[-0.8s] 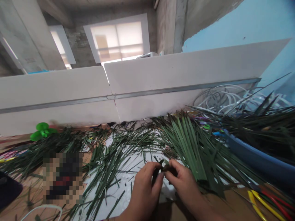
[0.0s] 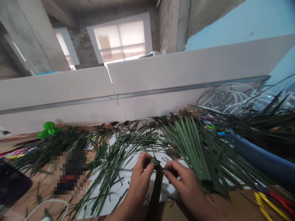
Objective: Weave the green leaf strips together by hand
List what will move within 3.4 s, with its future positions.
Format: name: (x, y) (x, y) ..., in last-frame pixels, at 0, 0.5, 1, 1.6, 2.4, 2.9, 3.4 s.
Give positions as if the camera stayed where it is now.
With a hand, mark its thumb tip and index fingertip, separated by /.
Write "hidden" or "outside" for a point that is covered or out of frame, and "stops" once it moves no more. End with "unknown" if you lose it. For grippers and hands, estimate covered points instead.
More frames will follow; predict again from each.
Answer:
partly woven green leaf strips: (159, 171) (158, 174) (155, 176) stops
left hand: (155, 162)/(153, 163) (152, 162)/(153, 158) (148, 169)/(153, 165) (149, 169)/(159, 165) (151, 166)/(152, 158) (150, 166)/(158, 164) (153, 165)/(154, 166)
right hand: (164, 169)/(165, 176) (164, 172)/(164, 179) (161, 176)/(163, 183) stops

